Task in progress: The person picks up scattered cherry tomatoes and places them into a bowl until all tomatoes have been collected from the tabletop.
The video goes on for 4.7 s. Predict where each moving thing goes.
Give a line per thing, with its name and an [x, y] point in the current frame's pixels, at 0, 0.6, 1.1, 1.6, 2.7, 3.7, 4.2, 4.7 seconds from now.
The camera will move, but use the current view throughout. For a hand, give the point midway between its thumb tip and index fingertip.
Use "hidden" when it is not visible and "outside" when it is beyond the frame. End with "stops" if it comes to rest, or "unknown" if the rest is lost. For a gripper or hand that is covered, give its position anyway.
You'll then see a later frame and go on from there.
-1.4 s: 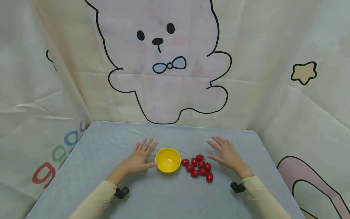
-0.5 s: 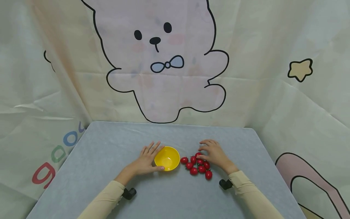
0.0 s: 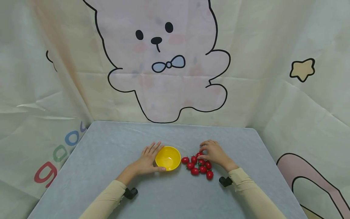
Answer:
red cherry tomato: [200, 155] [200, 150] [191, 148] [175, 149] [167, 157] stops
right hand: [201, 157] [202, 153] [193, 150] [176, 151] [168, 159] [169, 153] [184, 149] [195, 154]

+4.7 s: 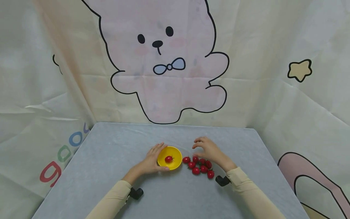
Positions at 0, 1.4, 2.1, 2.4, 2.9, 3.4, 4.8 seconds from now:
red cherry tomato: [195, 159] [195, 158] [195, 158] [195, 157] [192, 150] [181, 151] [172, 163]
right hand: [196, 153] [196, 160] [196, 160] [196, 159] [193, 152] [182, 153] [175, 161]

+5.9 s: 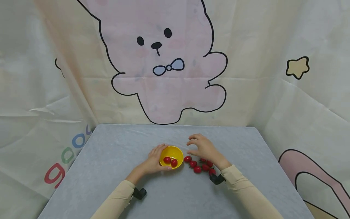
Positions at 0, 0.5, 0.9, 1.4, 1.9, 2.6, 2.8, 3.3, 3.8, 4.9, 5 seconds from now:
red cherry tomato: [188, 159] [188, 159] [188, 159] [188, 159] [188, 159] [191, 149] [191, 147] [182, 146] [176, 148] [173, 153] [173, 153]
right hand: [190, 150] [190, 157] [189, 160] [189, 161] [189, 161] [193, 151] [192, 149] [183, 149] [177, 150] [174, 155] [174, 155]

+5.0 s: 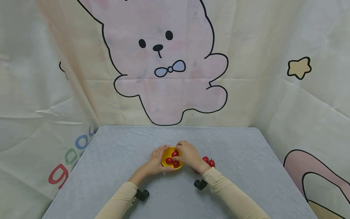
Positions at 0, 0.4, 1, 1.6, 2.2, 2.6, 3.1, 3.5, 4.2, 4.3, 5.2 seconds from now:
right hand: [176, 156] [176, 156] [176, 154] [184, 150] [195, 150] [199, 154] [197, 162] [198, 165] [198, 167] [198, 167] [199, 161]

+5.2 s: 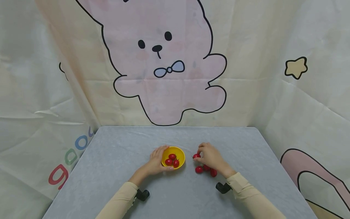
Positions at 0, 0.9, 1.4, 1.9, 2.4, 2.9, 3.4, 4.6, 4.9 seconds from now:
red cherry tomato: [197, 157] [185, 149] [179, 150] [178, 151] [178, 157] stops
right hand: [198, 161] [187, 152] [181, 153] [180, 154] [179, 155] [180, 155] [189, 155] [208, 159] [208, 160]

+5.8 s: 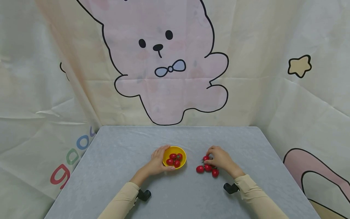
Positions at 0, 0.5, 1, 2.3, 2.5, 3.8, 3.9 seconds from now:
red cherry tomato: [206, 159] [207, 154] [201, 150] [177, 151] [175, 152] [167, 155] [167, 155]
right hand: [209, 161] [209, 157] [203, 154] [178, 154] [177, 155] [187, 153] [190, 153]

